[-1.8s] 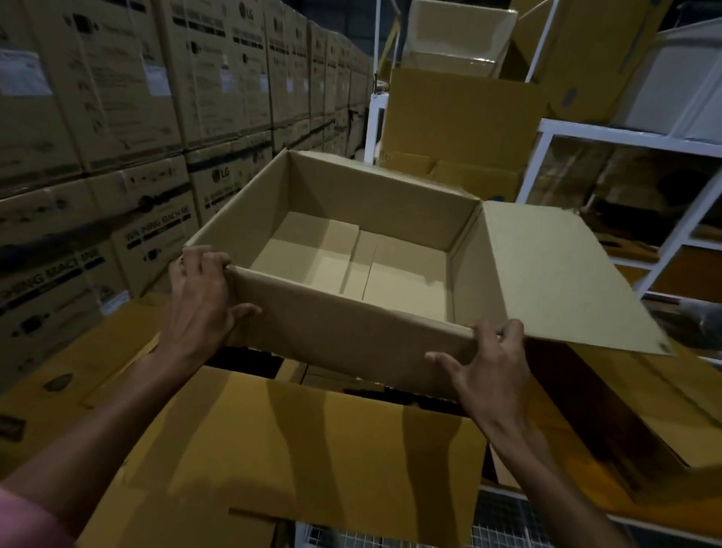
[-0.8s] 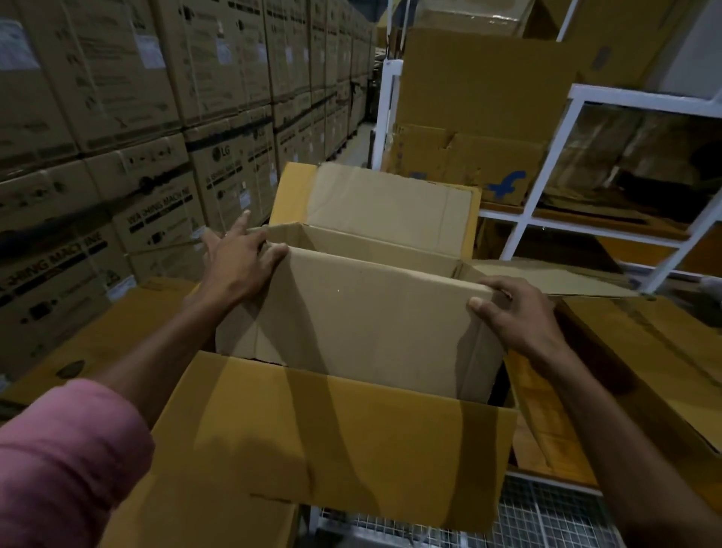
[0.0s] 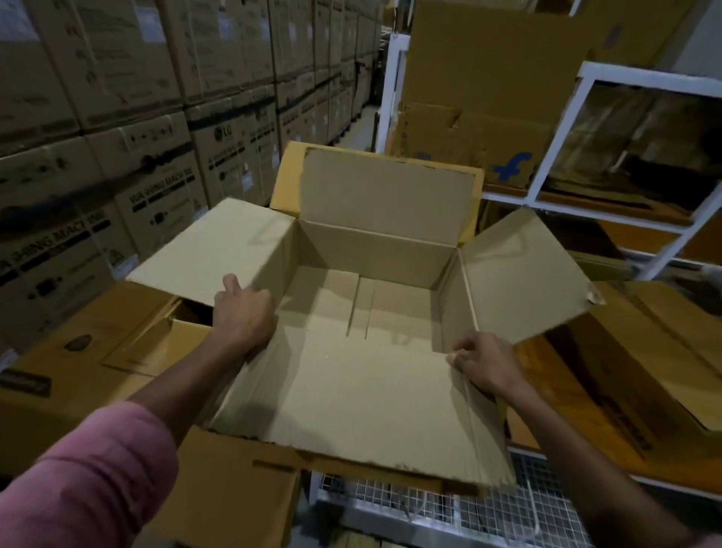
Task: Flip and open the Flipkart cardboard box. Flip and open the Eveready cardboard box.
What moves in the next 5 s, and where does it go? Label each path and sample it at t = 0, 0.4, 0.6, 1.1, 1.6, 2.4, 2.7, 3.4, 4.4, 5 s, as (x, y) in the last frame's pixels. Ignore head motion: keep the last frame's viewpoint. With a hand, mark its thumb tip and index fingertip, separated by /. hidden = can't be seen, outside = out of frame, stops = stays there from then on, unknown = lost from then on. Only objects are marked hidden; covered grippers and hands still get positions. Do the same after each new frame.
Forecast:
brown Flipkart cardboard box: (363, 322) (364, 324) (368, 322) (373, 314) (369, 337) (363, 336) (366, 331) (344, 291) stops
yellow-brown Eveready cardboard box: (649, 362) (649, 362) (649, 362) (649, 362) (649, 362) (649, 362) (649, 362) (649, 362) (704, 351) (667, 350)
left hand: (264, 310)/(259, 319) (295, 325)/(281, 326) (317, 331)/(307, 318) (340, 314)/(329, 308) (363, 305)/(351, 302) (381, 247)/(384, 208) (387, 236)/(386, 222) (494, 257)/(491, 219) (649, 356)/(632, 330) (678, 389)/(634, 353)
right hand: (452, 356)/(454, 350) (459, 334)/(473, 331) (451, 333)/(464, 336) (425, 333)/(418, 329) (406, 315)/(397, 280) (420, 232)/(420, 214) (426, 217)/(427, 217) (504, 225)/(507, 207) (674, 375)/(679, 369) (704, 398)/(689, 381)

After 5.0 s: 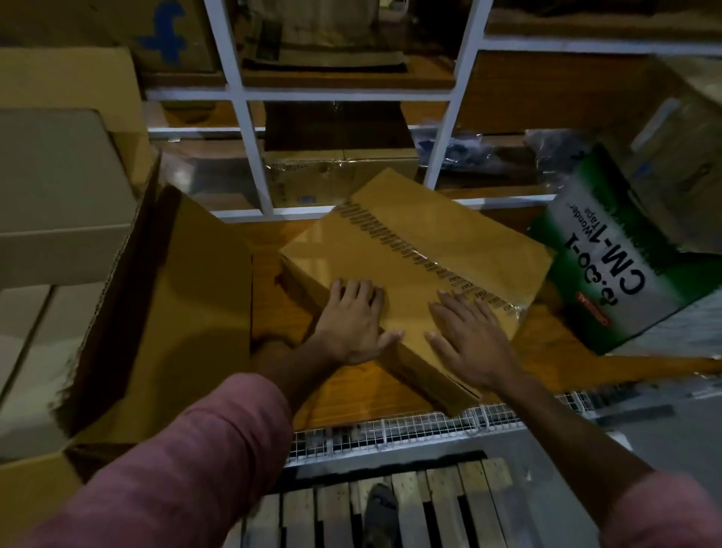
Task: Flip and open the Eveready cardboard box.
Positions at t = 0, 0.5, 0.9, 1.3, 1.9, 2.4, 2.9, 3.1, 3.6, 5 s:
yellow-brown Eveready cardboard box: (412, 271) (389, 271) (394, 265) (384, 258) (396, 268) (392, 262) (389, 259) (389, 255) (386, 255) (403, 224)
left hand: (402, 327)/(375, 285) (390, 338)/(364, 304) (372, 288)/(356, 267) (372, 290)/(346, 256) (366, 384)/(344, 332) (371, 299)/(354, 228) (375, 367)/(354, 282) (377, 367)/(351, 287) (369, 339)/(336, 269) (333, 284)/(269, 202)
right hand: (431, 329)/(433, 303) (423, 328)/(429, 307) (434, 297)/(442, 281) (427, 295)/(435, 266) (435, 382)/(456, 337) (435, 375)/(453, 334) (433, 372)/(449, 331) (446, 338)/(474, 300) (453, 334)/(482, 287) (496, 277)/(553, 217)

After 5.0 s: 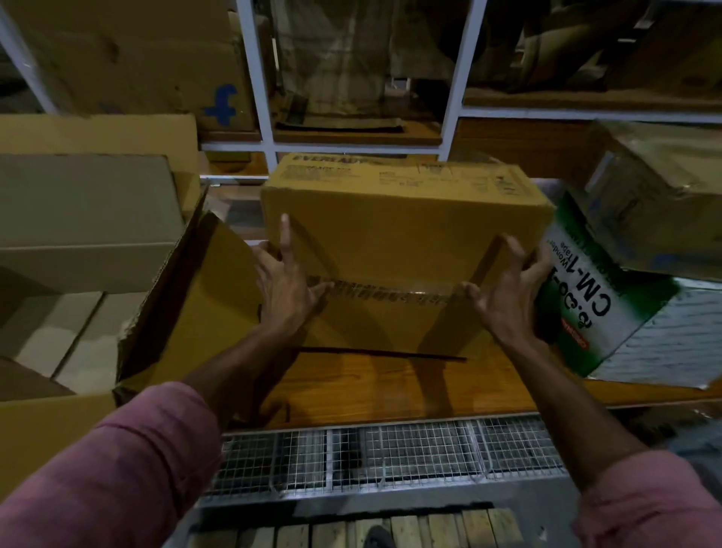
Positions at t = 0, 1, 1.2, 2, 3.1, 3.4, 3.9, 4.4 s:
yellow-brown Eveready cardboard box: (400, 254) (401, 267) (403, 272) (393, 306) (379, 294) (378, 293) (376, 298) (395, 298)
left hand: (330, 286)/(284, 216) (351, 212)/(330, 214) (348, 230)/(332, 214) (348, 296)/(331, 238) (370, 324)/(350, 318) (375, 329)/(363, 306) (360, 331)/(356, 313) (388, 336)/(382, 322)
right hand: (466, 287)/(504, 235) (469, 212)/(479, 220) (469, 227)/(481, 224) (485, 248)/(513, 218) (416, 335)/(422, 318) (374, 338)/(372, 320) (468, 316)/(485, 307) (502, 333)/(509, 326)

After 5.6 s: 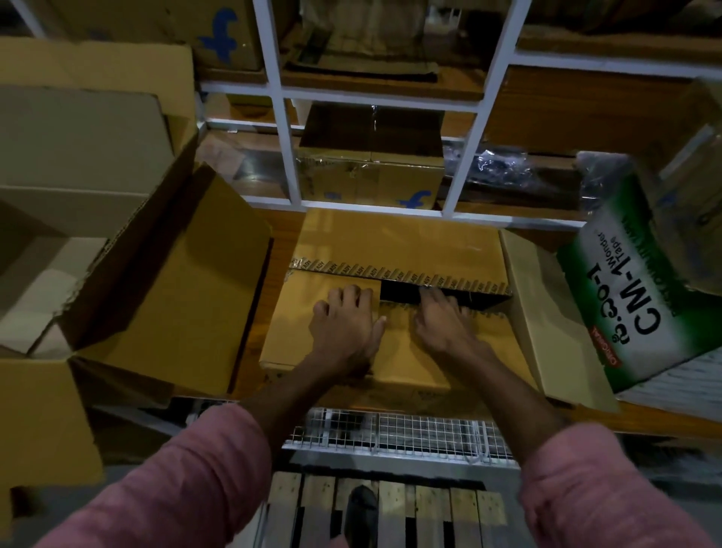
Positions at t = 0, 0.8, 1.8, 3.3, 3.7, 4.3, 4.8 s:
yellow-brown Eveready cardboard box: (397, 303) (404, 285) (384, 292) (377, 329) (383, 333) (391, 331) (400, 305)
left hand: (383, 317)/(366, 295) (386, 263)/(363, 233) (327, 291)/(314, 264) (330, 406)/(328, 372) (326, 419)/(307, 366) (330, 430)/(304, 362) (330, 357)/(298, 274)
right hand: (414, 313)/(421, 289) (400, 238)/(410, 207) (373, 310)/(384, 296) (406, 406)/(413, 392) (429, 421)/(446, 389) (452, 433)/(484, 368) (486, 372)/(531, 313)

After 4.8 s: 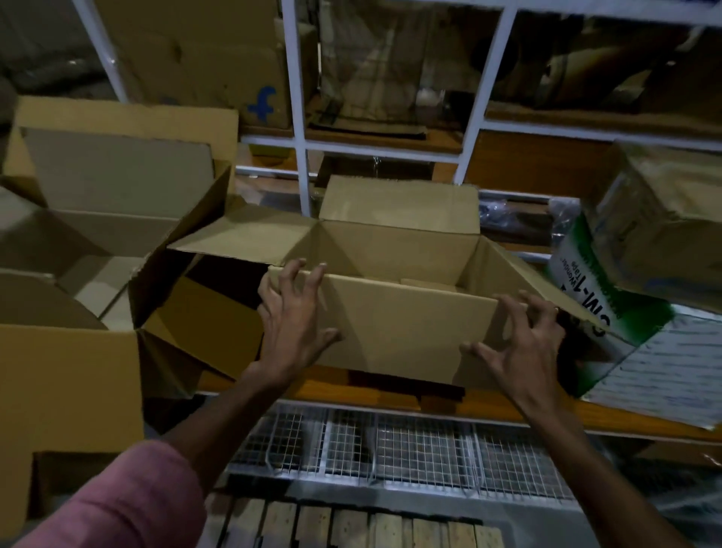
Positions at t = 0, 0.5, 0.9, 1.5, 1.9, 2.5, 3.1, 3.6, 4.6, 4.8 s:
yellow-brown Eveready cardboard box: (397, 294) (405, 237) (292, 109) outside outside outside outside outside (74, 236) (91, 238)
left hand: (342, 336)/(321, 267) (330, 272)/(301, 175) (213, 225)/(133, 41) outside outside outside outside outside (41, 174)/(49, 123) (67, 168)/(76, 120)
right hand: (466, 350)/(496, 300) (495, 299)/(547, 236) (437, 215)/(502, 121) (45, 140)/(47, 44) outside outside/(6, 150) (13, 200)/(61, 227) (37, 248)/(61, 261) (129, 158)/(136, 128) (148, 155)/(156, 143)

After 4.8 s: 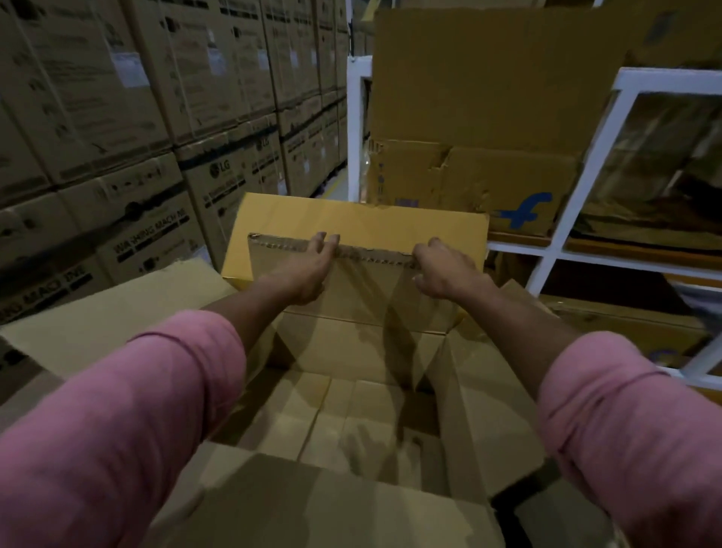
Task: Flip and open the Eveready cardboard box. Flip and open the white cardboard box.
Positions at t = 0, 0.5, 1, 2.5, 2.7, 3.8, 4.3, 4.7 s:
yellow-brown Eveready cardboard box: (350, 384) (349, 379) (349, 385) (346, 409) (349, 409) (345, 372) stops
left hand: (318, 288)/(334, 234) (322, 249)/(327, 240) (315, 273)/(320, 241) (337, 300)/(340, 277) (339, 315)/(341, 296) (498, 399)/(497, 326) outside outside
right hand: (416, 278)/(420, 261) (424, 256)/(430, 251) (419, 265)/(417, 253) (403, 309)/(403, 285) (399, 314)/(400, 294) (504, 353)/(536, 311) outside outside

